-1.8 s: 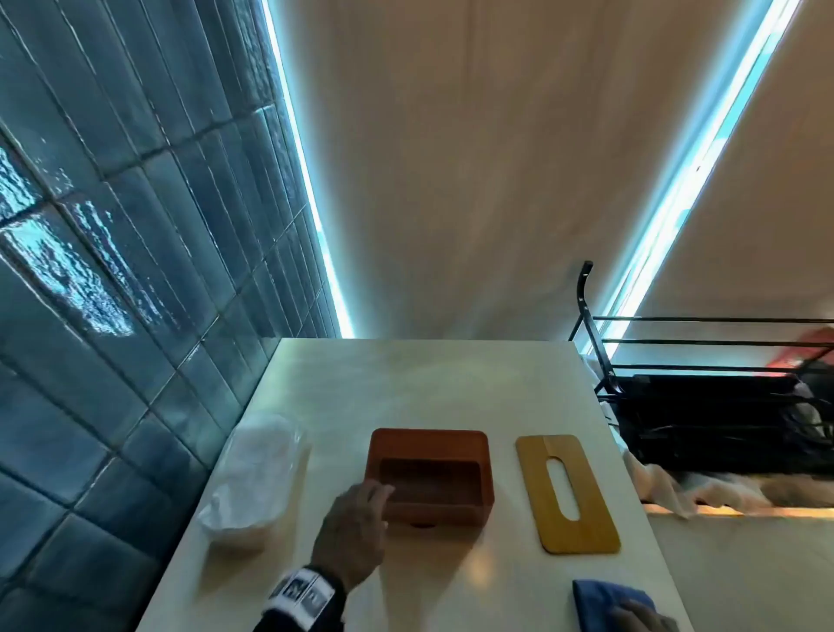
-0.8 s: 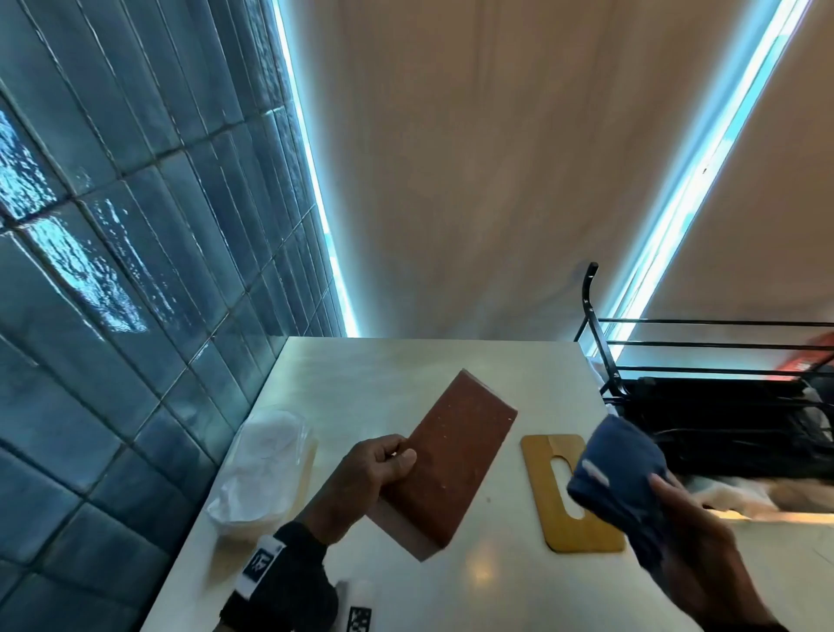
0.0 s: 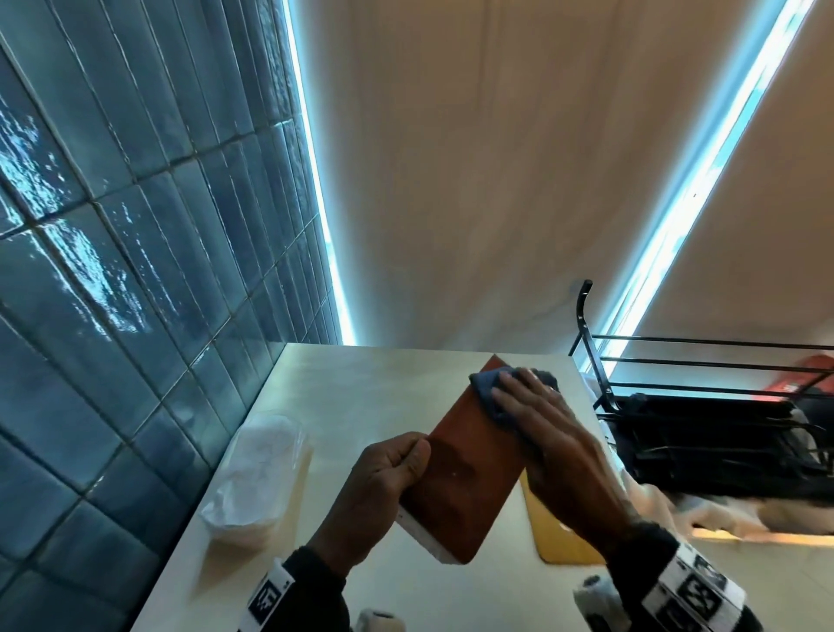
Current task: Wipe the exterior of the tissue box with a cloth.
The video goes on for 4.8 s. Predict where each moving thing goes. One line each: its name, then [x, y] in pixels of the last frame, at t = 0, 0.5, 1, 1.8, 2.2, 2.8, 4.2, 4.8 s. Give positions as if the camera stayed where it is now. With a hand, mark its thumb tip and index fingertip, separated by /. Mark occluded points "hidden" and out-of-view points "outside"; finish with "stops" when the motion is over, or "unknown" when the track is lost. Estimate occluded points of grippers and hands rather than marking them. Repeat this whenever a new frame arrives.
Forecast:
reddish-brown tissue box: [470, 463] [465, 449] [467, 437] [474, 435] [470, 452] [471, 460] [495, 456] [492, 469]
blue cloth: [506, 394] [451, 456] [455, 448] [462, 427] [462, 442] [479, 410] [515, 374] [501, 395]
left hand: [428, 442]/[439, 465] [425, 429]/[433, 459] [428, 423]/[437, 454] [433, 417]/[446, 444] [430, 427]/[446, 449] [435, 436]/[442, 463] [497, 487]/[505, 469] [499, 497]/[496, 499]
right hand: [520, 435]/[496, 390] [466, 512]/[433, 493] [486, 475]/[452, 461] [503, 460]/[463, 446] [503, 468]/[463, 458] [518, 440]/[478, 422] [524, 418]/[493, 386] [525, 434]/[499, 405]

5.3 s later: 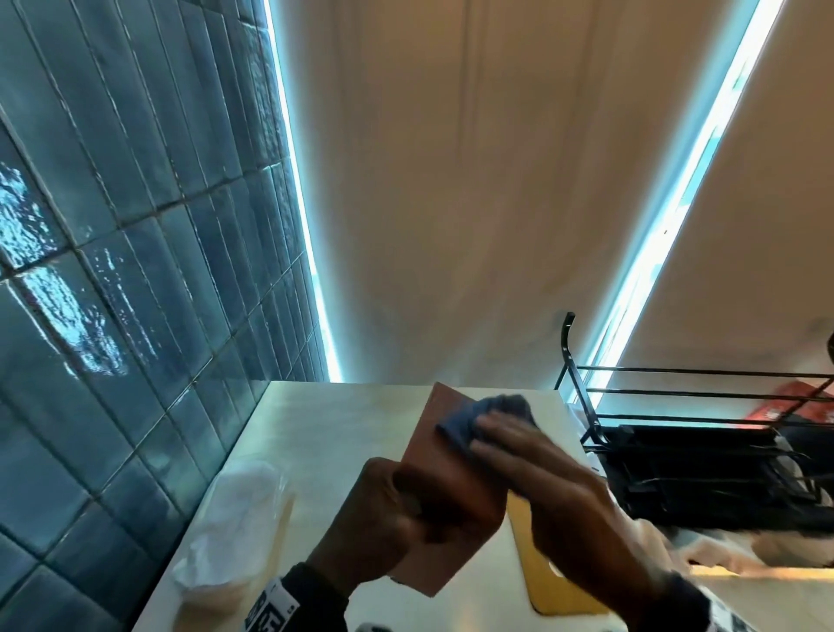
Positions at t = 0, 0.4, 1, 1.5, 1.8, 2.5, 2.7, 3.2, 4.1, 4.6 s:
reddish-brown tissue box: [452, 489] [445, 489] [451, 508] [421, 502] [458, 511] [458, 539] [458, 522] [460, 494] [450, 476] [445, 495]
blue cloth: [483, 424] [469, 433] [449, 421] [471, 462] [472, 417] [523, 513] [555, 499] [428, 490] [420, 489] [440, 419]
left hand: [457, 526]/[468, 498] [454, 518]/[462, 504] [460, 528]/[459, 515] [435, 535]/[453, 513] [476, 560]/[472, 542] [460, 562]/[480, 502] [458, 557]/[475, 534] [439, 533]/[457, 526] [425, 521]/[432, 534] [412, 535]/[418, 541]
right hand: [522, 479]/[475, 439] [503, 478]/[457, 445] [469, 468]/[444, 425] [514, 499]/[467, 478] [516, 455]/[477, 425] [524, 524]/[517, 491] [560, 499]/[563, 469] [436, 555]/[405, 521] [461, 527]/[418, 507] [477, 452]/[441, 426]

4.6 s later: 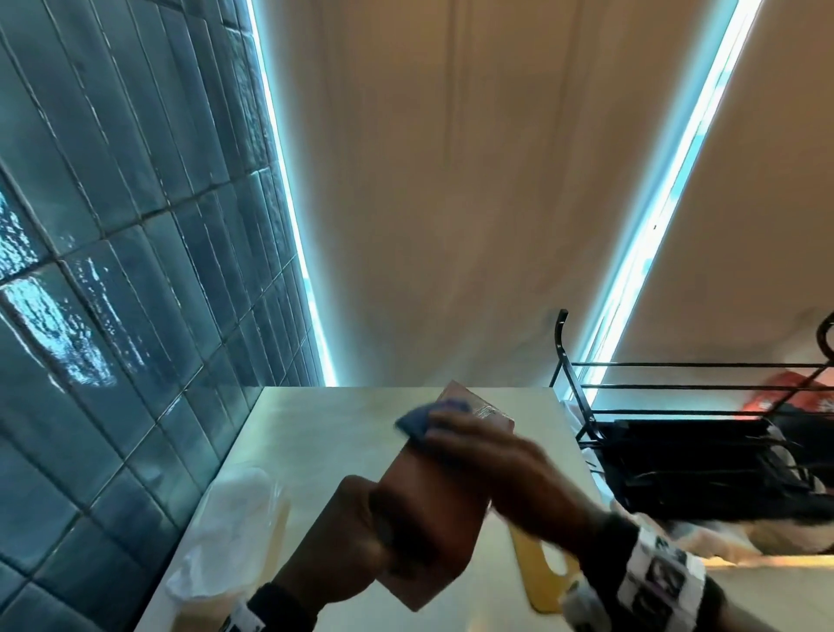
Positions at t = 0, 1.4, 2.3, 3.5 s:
reddish-brown tissue box: [438, 498] [432, 506] [448, 482] [432, 494]
blue cloth: [431, 422] [435, 428] [542, 450] [422, 467]
left hand: [405, 540]/[411, 545] [445, 561]/[431, 543] [432, 558]/[446, 470] [445, 498]/[459, 446]
right hand: [469, 454]/[432, 429] [467, 462]/[438, 431] [547, 455]/[549, 419] [444, 513]/[418, 479]

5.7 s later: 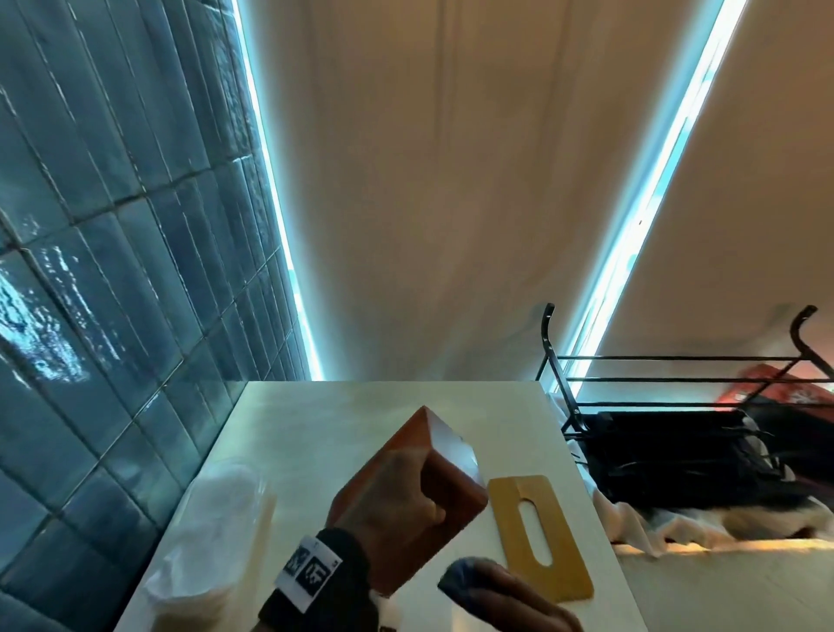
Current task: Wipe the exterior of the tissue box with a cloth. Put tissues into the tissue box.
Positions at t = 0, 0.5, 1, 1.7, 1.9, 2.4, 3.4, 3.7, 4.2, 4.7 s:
stack of white tissues: [206, 533] [206, 533] [206, 533] [206, 533] [206, 533] [206, 533] [219, 515] [209, 522] [264, 509] [372, 473]

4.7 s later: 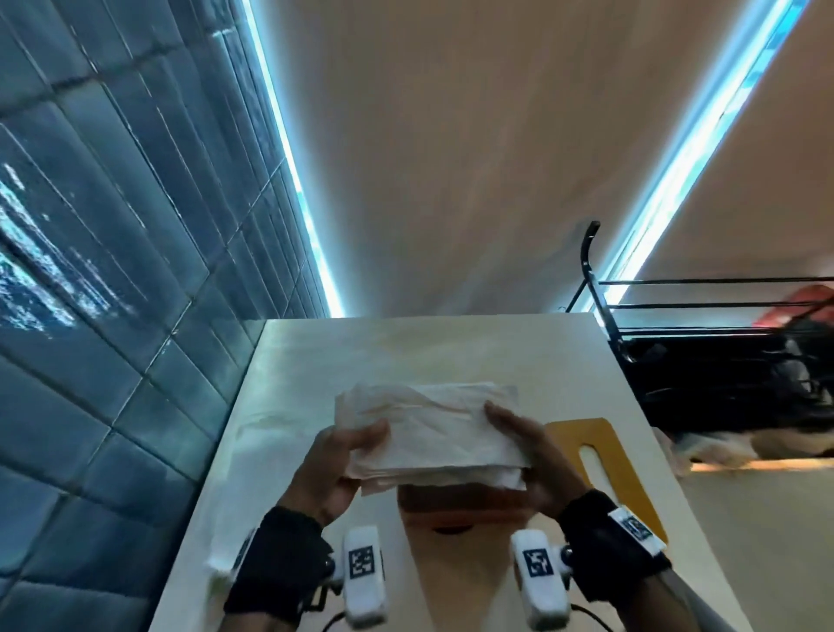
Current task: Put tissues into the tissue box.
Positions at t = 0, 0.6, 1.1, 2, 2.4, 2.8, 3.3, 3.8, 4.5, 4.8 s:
stack of white tissues: [433, 434] [471, 438] [469, 457] [463, 483] stops
stack of white tissues: [257, 489] [257, 489] [257, 489] [257, 489] [257, 489] [257, 489] [257, 489] [257, 486] [259, 484] [277, 497]
left hand: [388, 427]/[397, 414] [428, 427]/[426, 423] [428, 460]/[414, 445] [424, 487]/[426, 464] [428, 496]/[429, 453] [318, 475]/[310, 454] [270, 512]/[226, 495] [256, 483]/[246, 493] [269, 474]/[280, 498] [257, 457]/[268, 459]
right hand: [486, 411]/[466, 409] [517, 409]/[511, 409] [506, 450]/[515, 428] [499, 488]/[489, 469] [495, 494]/[480, 457] [377, 459]/[379, 454] [290, 523]/[296, 515] [270, 492]/[293, 486] [252, 500]/[255, 501] [291, 513]/[291, 498]

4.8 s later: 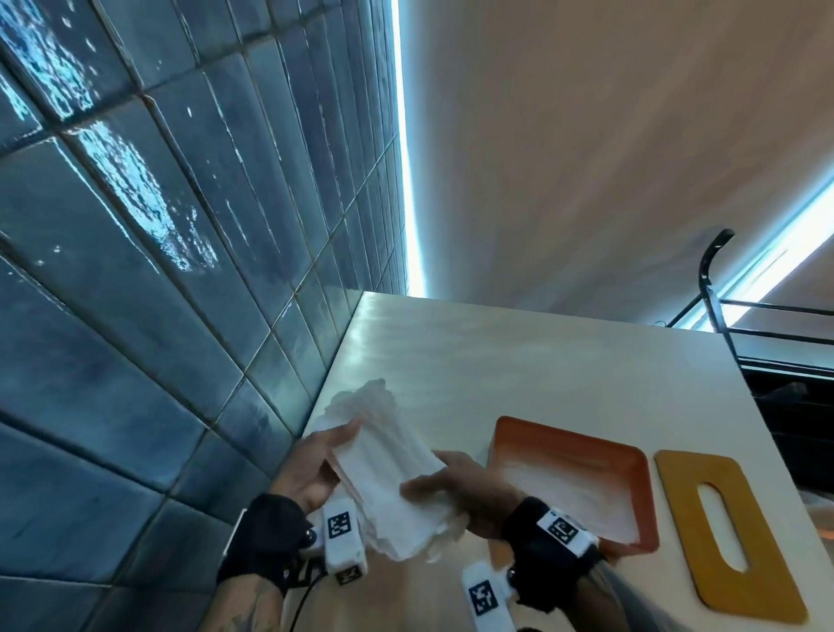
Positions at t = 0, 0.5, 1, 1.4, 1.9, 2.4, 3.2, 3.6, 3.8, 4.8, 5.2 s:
stack of white tissues: [384, 470] [551, 453] [600, 460] [596, 455] [580, 479] [575, 479] [573, 484] stops
left hand: [366, 427]/[370, 430] [511, 438]/[503, 429] [562, 437]/[543, 427] [554, 426]/[528, 422] [532, 457]/[520, 435] [532, 464]/[536, 430] [544, 470]/[552, 437] [367, 486]/[341, 463] [357, 481]/[324, 465] [367, 453]/[374, 471] [373, 447]/[382, 469]
right hand: [402, 491]/[396, 474] [614, 428]/[589, 420] [658, 448]/[637, 435] [649, 450]/[645, 437] [629, 480]/[645, 455] [612, 487]/[603, 459] [601, 490]/[596, 460] [393, 499]/[386, 482] [394, 504]/[388, 491] [370, 435]/[365, 451] [371, 486]/[363, 469]

